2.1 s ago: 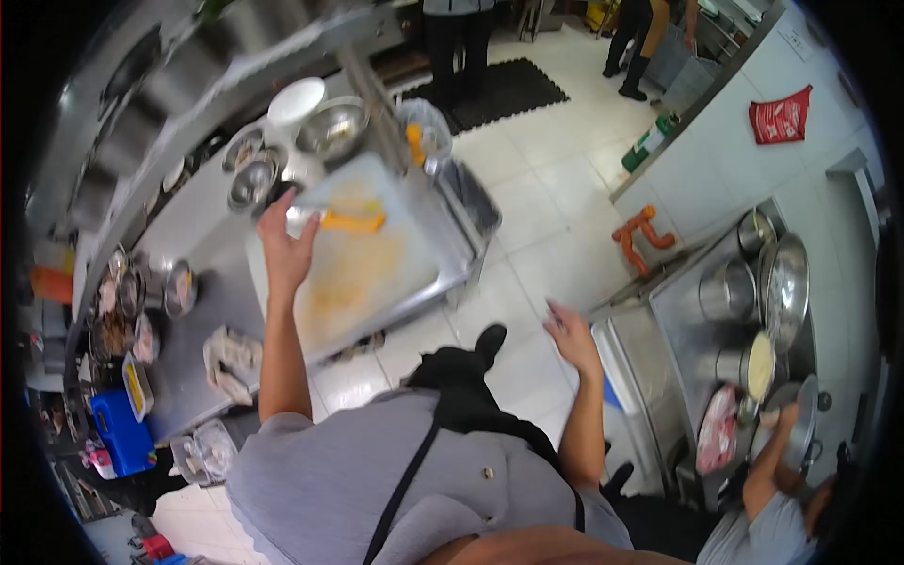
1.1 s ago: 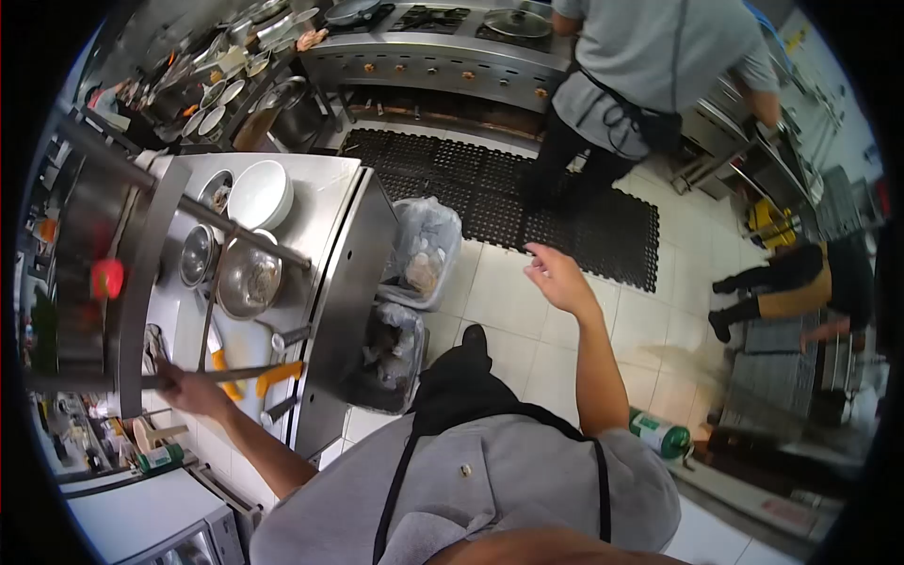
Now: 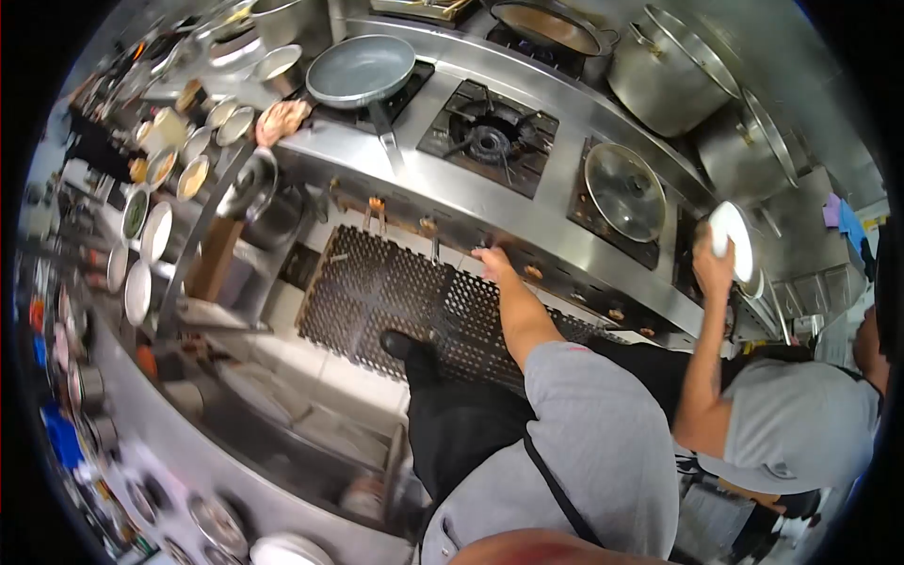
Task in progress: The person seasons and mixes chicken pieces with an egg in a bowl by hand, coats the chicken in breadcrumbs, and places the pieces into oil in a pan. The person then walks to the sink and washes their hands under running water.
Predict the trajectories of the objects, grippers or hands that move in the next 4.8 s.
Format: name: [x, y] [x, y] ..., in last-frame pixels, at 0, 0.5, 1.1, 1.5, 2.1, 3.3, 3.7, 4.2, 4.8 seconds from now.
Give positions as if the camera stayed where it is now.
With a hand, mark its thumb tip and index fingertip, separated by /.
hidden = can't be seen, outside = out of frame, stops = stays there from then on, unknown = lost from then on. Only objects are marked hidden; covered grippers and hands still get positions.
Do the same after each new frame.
steel mixing bowl: [142, 501] [142, 501] [142, 501] [142, 501] [138, 486] [131, 207] [134, 217] [135, 222] [146, 167]
raw chicken pieces: hidden hidden hidden hidden [147, 488] [146, 216] [147, 226] [147, 233] [159, 177]
metal spoon: hidden hidden hidden hidden [169, 183] [151, 153] [177, 144] [187, 143] [188, 98]
left hand: [261, 492]/[255, 486] [250, 398]/[254, 397] [295, 436]/[300, 438] [149, 451]/[158, 451] [150, 494]/[152, 492] [132, 240]/[135, 235] [134, 250]/[136, 245] [131, 254]/[134, 253] [144, 196]/[148, 194]
right hand: [477, 251]/[484, 257] [471, 244]/[483, 251] [466, 245]/[469, 252] [373, 239]/[382, 240] [183, 218]/[188, 218] [169, 117]/[169, 126] [191, 125]/[194, 132] [199, 125]/[199, 131] [208, 74]/[206, 81]

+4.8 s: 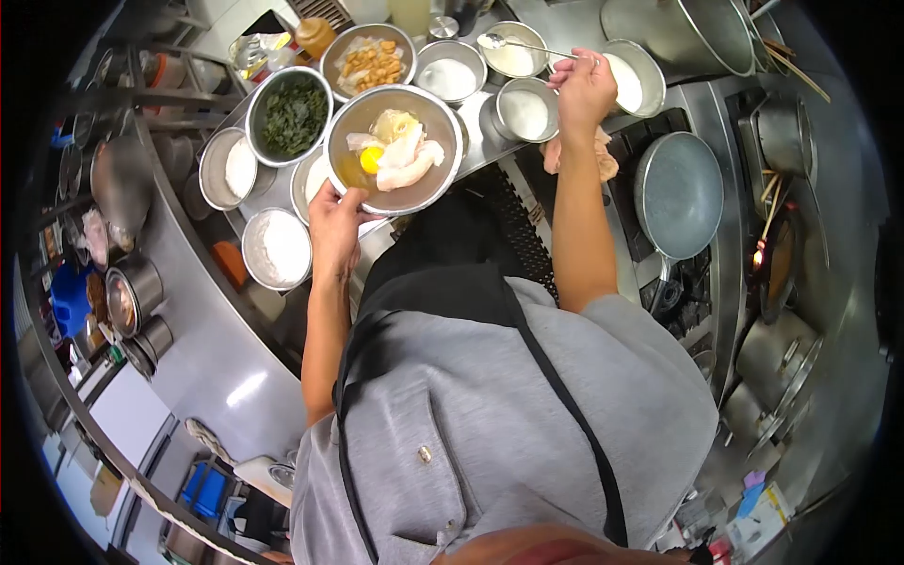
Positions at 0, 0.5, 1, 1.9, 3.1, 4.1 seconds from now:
steel mixing bowl: [393, 150] [376, 181] [444, 157] [287, 270] [263, 317] [312, 430]
raw chicken pieces: [398, 153] [376, 185] [449, 152] [312, 251] [287, 280] hidden
metal spoon: [525, 47] [537, 112] hidden hidden hidden hidden
metal-topped seasoning shaker: [444, 27] [444, 27] [444, 27] outside [411, 13] hidden
left hand: [363, 189]/[365, 172] [340, 223]/[341, 209] [408, 179]/[413, 164] [293, 297]/[292, 282] [284, 320]/[281, 305] [322, 381]/[326, 368]
right hand: [588, 52]/[572, 50] [584, 119]/[573, 115] [606, 114]/[596, 113] outside [374, 47]/[406, 5] [345, 360]/[326, 352]

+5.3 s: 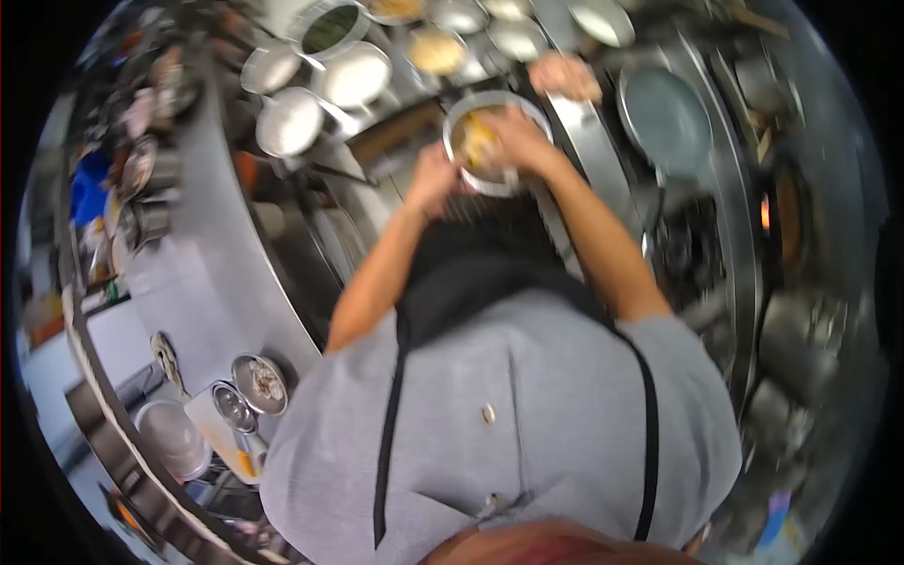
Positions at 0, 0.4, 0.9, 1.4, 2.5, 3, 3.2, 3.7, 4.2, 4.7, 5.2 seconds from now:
steel mixing bowl: [496, 141] [516, 163] [512, 187] [545, 201] [549, 194] [538, 179] [548, 193] [516, 179] [377, 171] [345, 154] [344, 151]
raw chicken pieces: [480, 141] [502, 160] [500, 178] [536, 183] [535, 194] [529, 181] [534, 197] [500, 180] [367, 177] [328, 163] [341, 151]
left hand: [471, 160]/[476, 150] [483, 169]/[491, 164] [482, 182]/[490, 180] [516, 194]/[524, 195] [525, 195]/[530, 193] [516, 182]/[520, 180] [528, 192]/[529, 188] [491, 187]/[499, 177] [360, 188]/[366, 179] [333, 178]/[339, 168] [333, 178]/[336, 169]
right hand: [486, 157]/[479, 118] [494, 168]/[502, 141] [485, 184]/[499, 161] [524, 200]/[534, 183] [535, 198]/[544, 177] [534, 194]/[534, 166] [511, 192]/[517, 177] [505, 176]/[503, 153] [376, 171]/[363, 158] [340, 152]/[326, 147] [336, 93]/[335, 93]

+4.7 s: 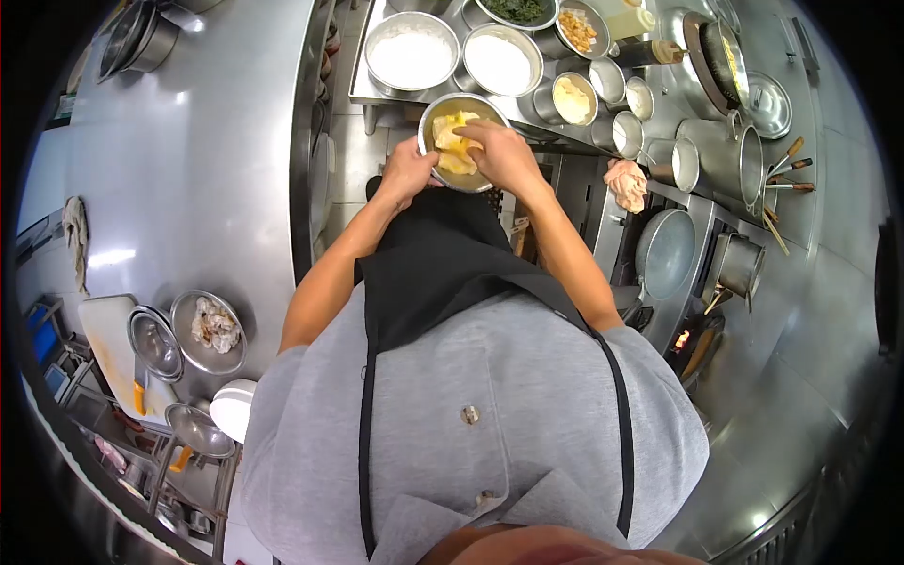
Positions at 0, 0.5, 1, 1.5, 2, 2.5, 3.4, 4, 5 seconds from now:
steel mixing bowl: [465, 141] [463, 135] [460, 132] [474, 147] [523, 207] [551, 274] [608, 271] [610, 271] [615, 273]
raw chicken pieces: [453, 143] [460, 132] [456, 131] [453, 149] [513, 200] [541, 264] [608, 262] [607, 259] [612, 266]
steel bowl of green leaves: [516, 10] [516, 10] [516, 10] [516, 10] [516, 10] [516, 10] [516, 10] outside outside
left hand: [439, 156]/[444, 146] [436, 155]/[439, 144] [435, 157]/[437, 145] [451, 158]/[453, 153] [498, 211]/[502, 205] [531, 275]/[534, 269] [615, 246]/[610, 240] outside [604, 266]/[602, 261]
right hand: [476, 144]/[463, 125] [475, 60]/[471, 57] [492, 63]/[489, 54] [457, 163]/[446, 132] [512, 210]/[513, 188] [540, 279]/[555, 250] [594, 262]/[611, 254] [600, 260]/[615, 255] [611, 276]/[626, 267]

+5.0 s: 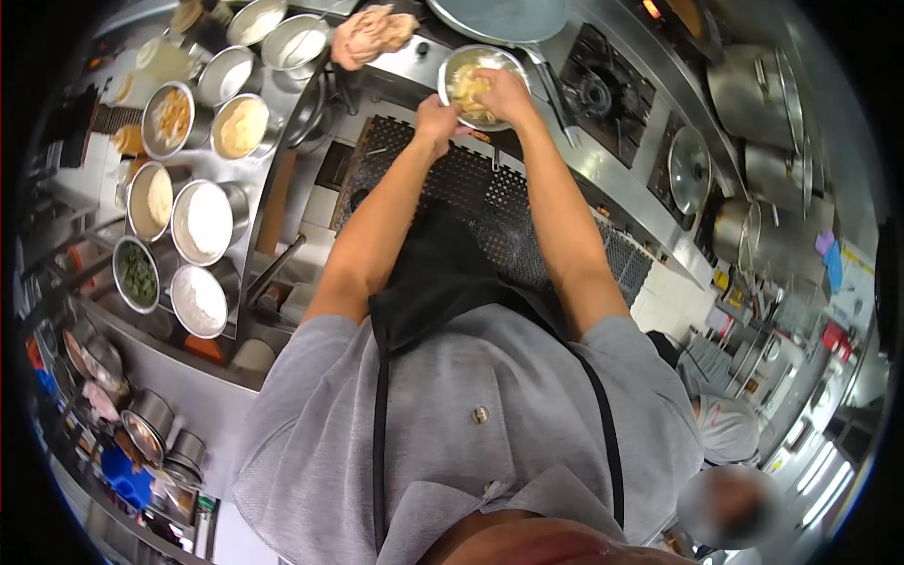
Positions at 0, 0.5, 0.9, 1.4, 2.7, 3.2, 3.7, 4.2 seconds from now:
steel mixing bowl: [482, 88] [479, 158] [495, 166] [483, 160] [490, 174] [495, 181] [508, 184] [544, 203]
raw chicken pieces: [470, 89] [464, 157] [482, 160] [459, 150] [468, 169] [482, 174] [497, 185] [525, 191]
left hand: [462, 104]/[460, 99] [452, 172]/[454, 165] [470, 182]/[472, 176] [456, 175]/[458, 166] [463, 188]/[466, 180] [468, 193]/[471, 184] [483, 198]/[486, 190] [513, 210]/[518, 202]
right hand: [483, 94]/[481, 67] [476, 163]/[470, 141] [480, 174]/[487, 148] [461, 159]/[456, 136] [469, 176]/[467, 153] [485, 185]/[485, 158] [501, 200]/[498, 170] [523, 202]/[529, 185]

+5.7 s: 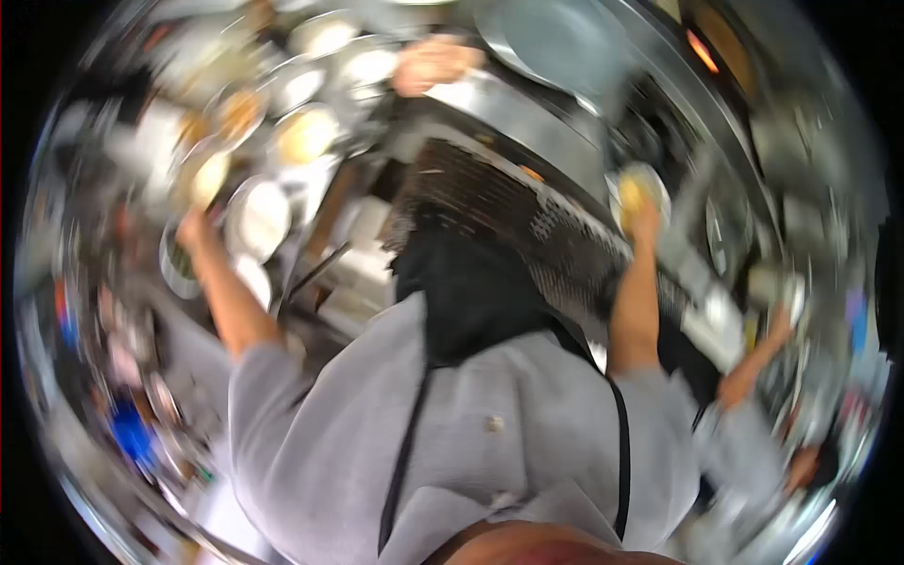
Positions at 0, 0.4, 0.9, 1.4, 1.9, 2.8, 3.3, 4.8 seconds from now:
steel mixing bowl: [638, 201] [659, 230] [683, 253] stops
raw chicken pieces: [631, 198] [651, 221] [671, 246] [670, 248] [675, 248] [677, 250] [694, 259] [691, 254]
steel pot of breadcrumbs: [203, 175] [174, 199] [646, 218] [656, 220] [652, 209] stops
left hand: [200, 204]/[203, 199] [171, 230]/[179, 238] [596, 232]/[593, 227] [632, 223]/[626, 222] [630, 208]/[626, 208] stops
right hand: [631, 204]/[640, 192] [657, 235]/[668, 222] [684, 256]/[686, 241] [678, 258]/[677, 247] [681, 258]/[685, 243] [685, 269]/[686, 261] [717, 265]/[719, 258] [650, 198]/[655, 186]

